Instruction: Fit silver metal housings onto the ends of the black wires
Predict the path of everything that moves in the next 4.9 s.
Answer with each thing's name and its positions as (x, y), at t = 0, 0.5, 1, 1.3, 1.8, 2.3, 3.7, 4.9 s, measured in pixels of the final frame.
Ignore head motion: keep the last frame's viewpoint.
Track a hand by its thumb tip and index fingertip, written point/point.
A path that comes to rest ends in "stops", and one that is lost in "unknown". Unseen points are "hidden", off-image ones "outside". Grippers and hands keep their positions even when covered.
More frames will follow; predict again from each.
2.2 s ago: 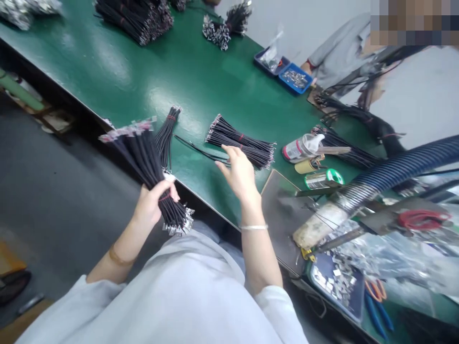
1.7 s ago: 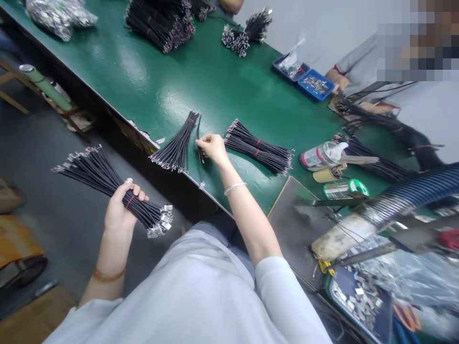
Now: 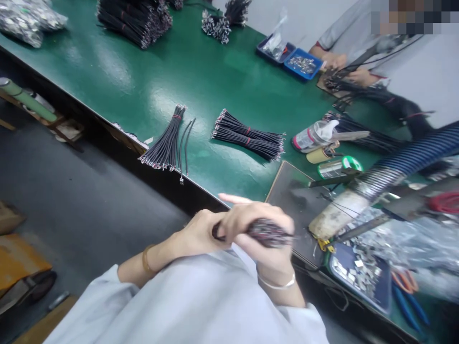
black wire bundle with silver housings: (240, 231) (248, 224) (265, 204) (273, 203) (241, 196) (225, 195) (254, 212) (258, 110)
left hand: (232, 242)/(224, 235) (231, 230)/(232, 223) (241, 214)/(239, 210) (230, 213)/(233, 203) (216, 211)/(213, 212) (241, 228)/(225, 240) (237, 240)/(228, 237) (251, 143)/(250, 136)
right hand: (238, 230)/(239, 235) (271, 204)/(269, 216) (326, 178)/(317, 193) (368, 181)/(337, 198) (315, 155)/(303, 167) (260, 179)/(248, 168) (293, 187)/(277, 185) (243, 223)/(230, 219)

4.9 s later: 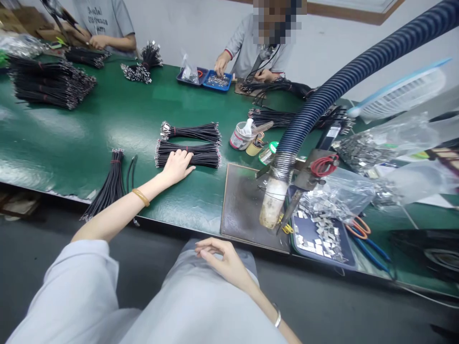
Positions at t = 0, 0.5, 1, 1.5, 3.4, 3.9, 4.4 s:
red-banded black wire bundle: (189, 157) (204, 208) (200, 220) (197, 225) hidden hidden hidden
red-banded black wire bundle: hidden (38, 129) (38, 129) (38, 129) (42, 120) (45, 118) (49, 116)
left hand: (193, 164)/(192, 157) (202, 212)/(195, 212) (200, 227)/(195, 217) (197, 234)/(192, 222) (75, 113)/(70, 116) unknown
right hand: (197, 250)/(192, 247) (211, 230)/(208, 209) (207, 212)/(205, 208) (204, 214)/(202, 211) unknown

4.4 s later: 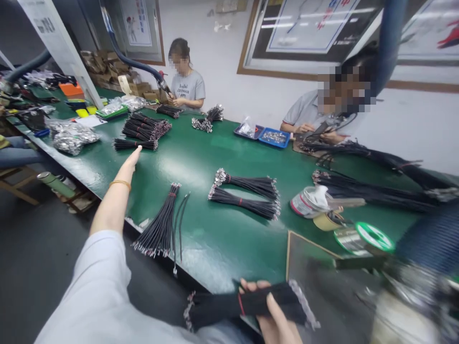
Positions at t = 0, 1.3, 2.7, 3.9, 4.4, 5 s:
red-banded black wire bundle: hidden outside hidden outside (266, 304) (307, 312)
left hand: (152, 147)/(148, 146) outside outside outside (252, 330)/(229, 323) (302, 295)/(285, 290)

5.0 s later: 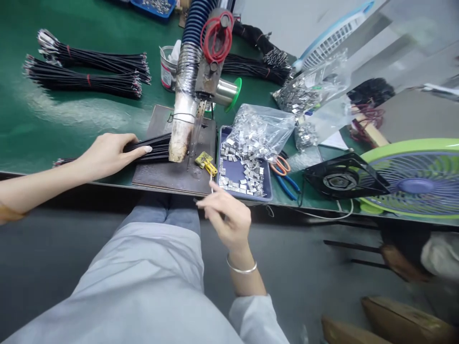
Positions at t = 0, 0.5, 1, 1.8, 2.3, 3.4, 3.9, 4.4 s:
single black wire: hidden hidden (136, 166) (130, 180) stops
small silver metal housing: hidden hidden (230, 159) (188, 182) (186, 185) (189, 185) (189, 185) (190, 178)
left hand: (143, 150)/(133, 154) (155, 146)/(150, 139) (172, 171)/(174, 177) (183, 186)/(182, 193) (183, 192)/(184, 198) (186, 187)/(187, 188) (185, 187)/(185, 191) (185, 179)/(187, 187)
right hand: (204, 202)/(194, 206) (238, 160)/(238, 163) (232, 162)/(233, 164) (191, 188)/(187, 189) (188, 191)/(185, 193) (191, 194)/(189, 195) (191, 197)/(191, 197) (191, 191)/(190, 196)

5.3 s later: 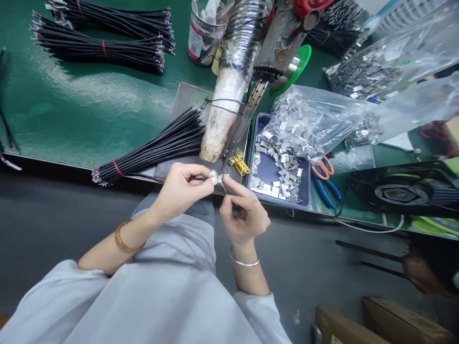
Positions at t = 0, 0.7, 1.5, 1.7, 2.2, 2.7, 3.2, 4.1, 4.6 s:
small silver metal housing: (222, 179) (223, 173) (224, 174) (224, 176) (224, 184) (223, 179) (225, 171) (222, 173) (224, 189)
left hand: (217, 180)/(213, 189) (221, 178)/(220, 180) (219, 177)/(220, 181) (217, 179)/(220, 181) (218, 186)/(214, 194) (218, 182)/(219, 191) (216, 173)/(222, 178) (214, 176)/(220, 182) (217, 189)/(214, 197)
right hand: (224, 193)/(223, 200) (223, 187)/(224, 191) (223, 184)/(223, 188) (223, 188)/(224, 193) (227, 190)/(225, 193) (224, 185)/(222, 189) (222, 182)/(222, 187) (223, 183)/(223, 189) (229, 187)/(227, 191)

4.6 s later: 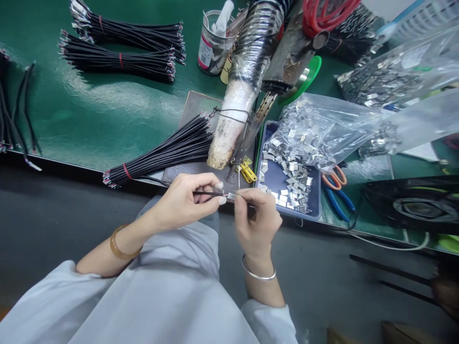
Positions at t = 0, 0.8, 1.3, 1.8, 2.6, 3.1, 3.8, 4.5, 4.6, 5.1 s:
single black wire: hidden hidden hidden hidden (160, 174) (161, 183) stops
small silver metal housing: (231, 196) (230, 181) (229, 182) (208, 204) hidden hidden hidden hidden hidden hidden
small silver metal housing: hidden hidden hidden hidden (286, 175) (294, 177) (234, 190) (224, 197) (224, 196) (229, 191)
left hand: (224, 196)/(220, 203) (219, 182)/(218, 194) (220, 183)/(219, 194) (206, 209)/(209, 213) (204, 182)/(210, 182) (217, 197)/(220, 201) (228, 198)/(219, 199) (223, 201)/(223, 202) (224, 201)/(223, 201) (226, 198)/(223, 199)
right hand: (235, 194)/(233, 198) (228, 188)/(228, 192) (228, 189)/(228, 196) unknown

